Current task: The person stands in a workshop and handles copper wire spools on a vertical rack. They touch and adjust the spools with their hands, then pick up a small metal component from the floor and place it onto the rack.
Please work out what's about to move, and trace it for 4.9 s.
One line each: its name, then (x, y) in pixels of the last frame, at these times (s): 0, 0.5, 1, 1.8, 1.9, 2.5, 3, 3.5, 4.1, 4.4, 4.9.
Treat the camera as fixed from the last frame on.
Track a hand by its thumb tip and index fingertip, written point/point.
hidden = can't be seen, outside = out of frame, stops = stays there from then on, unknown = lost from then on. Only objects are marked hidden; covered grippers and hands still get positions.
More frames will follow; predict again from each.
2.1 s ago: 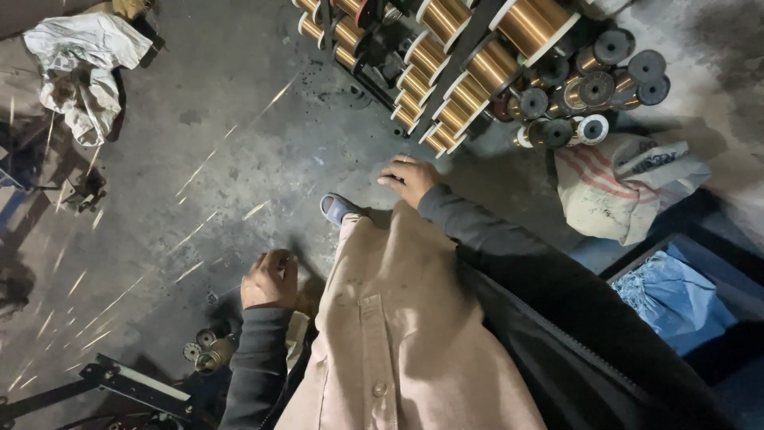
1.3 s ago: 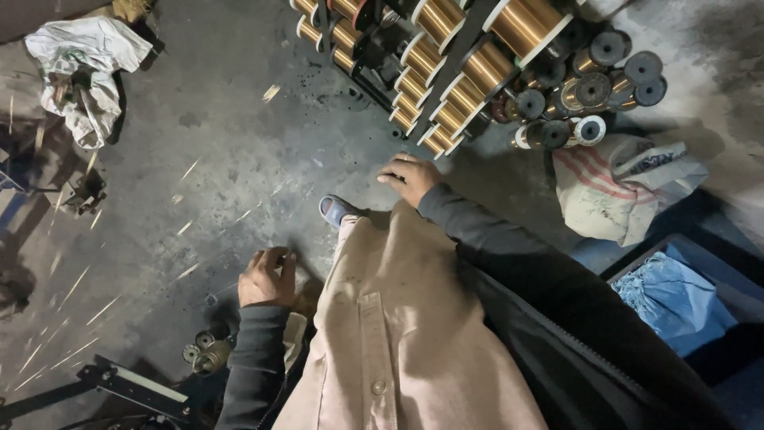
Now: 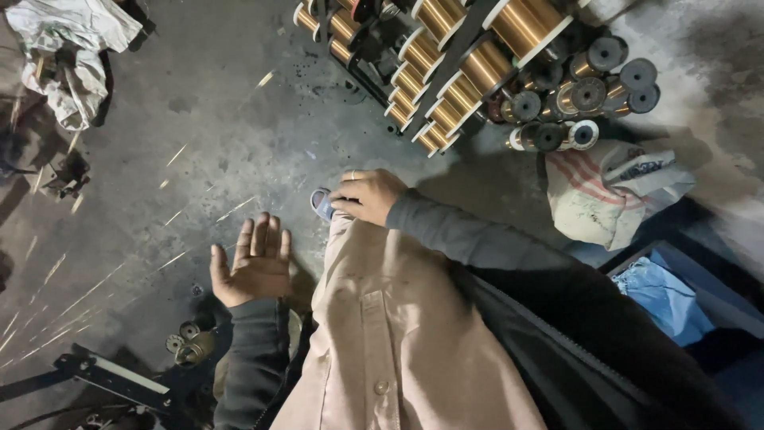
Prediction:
left hand: (215, 248)/(250, 223) (202, 262)/(247, 222) (193, 269)/(236, 226) (159, 289)/(203, 241) (159, 290)/(203, 242) (158, 296)/(201, 247) (158, 304)/(201, 256) (169, 294)/(213, 245) (169, 282)/(212, 236) (170, 283)/(211, 236) (160, 294)/(205, 245)
right hand: (334, 200)/(335, 196) (333, 198)/(332, 194) (356, 206)/(349, 197) (386, 188)/(385, 176) (386, 187)/(385, 176) (405, 144)/(412, 138) (400, 129)/(402, 132) (398, 128)/(401, 129) (402, 121)/(403, 121) (414, 111)/(414, 112) (412, 122)/(413, 126)

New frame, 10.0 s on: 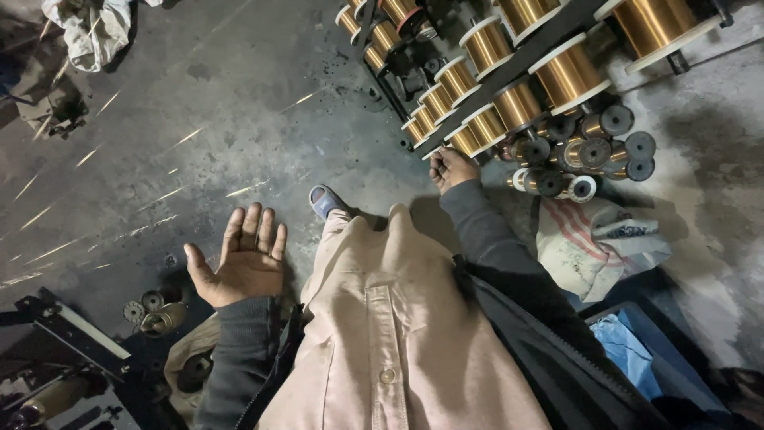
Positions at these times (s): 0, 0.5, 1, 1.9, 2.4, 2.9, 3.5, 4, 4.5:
left hand: (189, 248)/(240, 215) (189, 250)/(240, 215) (187, 254)/(238, 217) (194, 249)/(244, 215) (194, 250)/(244, 215) (198, 248)/(248, 214) (201, 245)/(251, 213) (204, 239)/(254, 212) (206, 238)/(257, 209)
right hand: (438, 150)/(442, 151) (438, 151)/(442, 153) (436, 150)/(440, 152) (429, 154)/(433, 157) (428, 153)/(434, 157) (428, 153)/(433, 157) (423, 154)/(428, 158) (405, 161)/(413, 165) (381, 170)/(388, 180)

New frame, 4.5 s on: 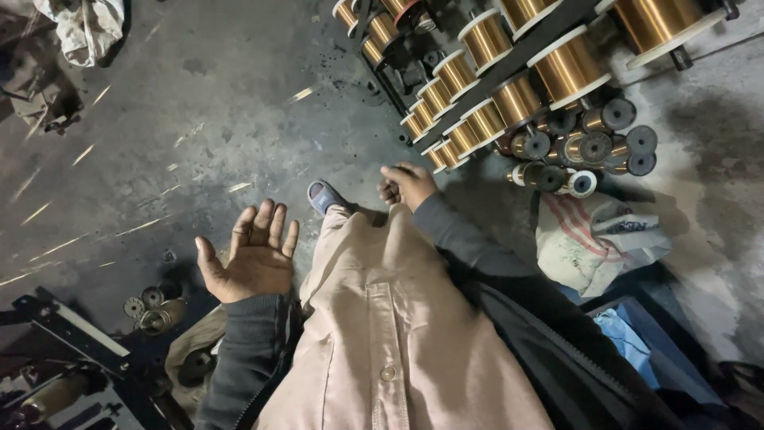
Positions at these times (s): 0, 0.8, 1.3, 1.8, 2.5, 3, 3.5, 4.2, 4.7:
left hand: (199, 241)/(252, 211) (196, 245)/(248, 212) (197, 252)/(249, 218) (197, 253)/(248, 219) (191, 254)/(243, 219) (191, 257)/(243, 223) (191, 258)/(243, 223) (176, 272)/(228, 233) (172, 266)/(222, 229)
right hand: (378, 169)/(385, 178) (360, 188)/(352, 176) (363, 180)/(365, 176) (373, 179)/(373, 174) (373, 179)/(373, 175) (372, 180)/(370, 174) (375, 180)/(372, 173) (479, 133)/(506, 97) (490, 128)/(515, 96)

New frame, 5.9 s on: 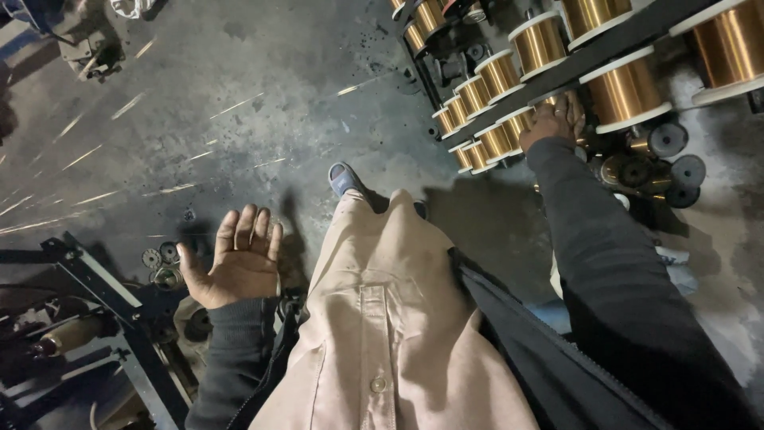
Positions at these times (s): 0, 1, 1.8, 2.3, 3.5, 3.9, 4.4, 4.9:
right hand: (525, 129)/(536, 119) (534, 137)/(548, 129) (528, 137)/(555, 121) (523, 127)/(541, 121) (526, 133)/(540, 127) (532, 138)/(547, 135) (521, 130)/(533, 124) (513, 125)/(528, 121)

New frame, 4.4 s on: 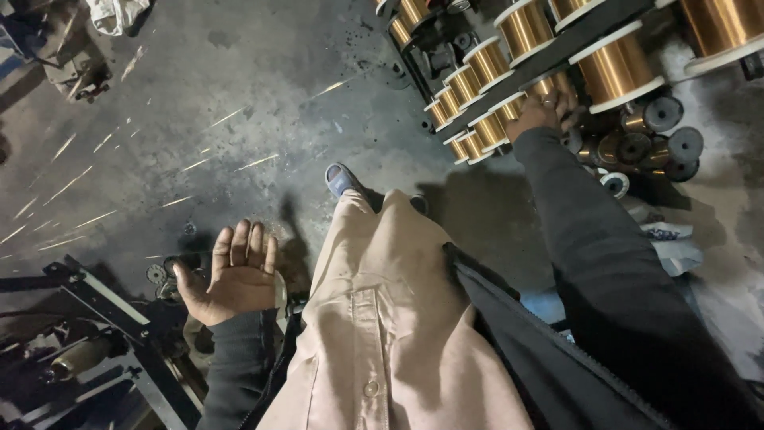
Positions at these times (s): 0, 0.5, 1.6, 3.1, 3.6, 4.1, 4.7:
left hand: (176, 270)/(227, 235) (175, 275)/(223, 237) (183, 268)/(233, 231) (185, 265)/(228, 226) (191, 251)/(223, 218) (144, 254)/(182, 226) (44, 261)/(63, 251)
right hand: (513, 118)/(525, 111) (505, 113)/(520, 108) (523, 120)/(541, 111) (383, 178)/(369, 162) (340, 196)/(331, 183) (252, 221)/(256, 212) (195, 214)/(204, 210)

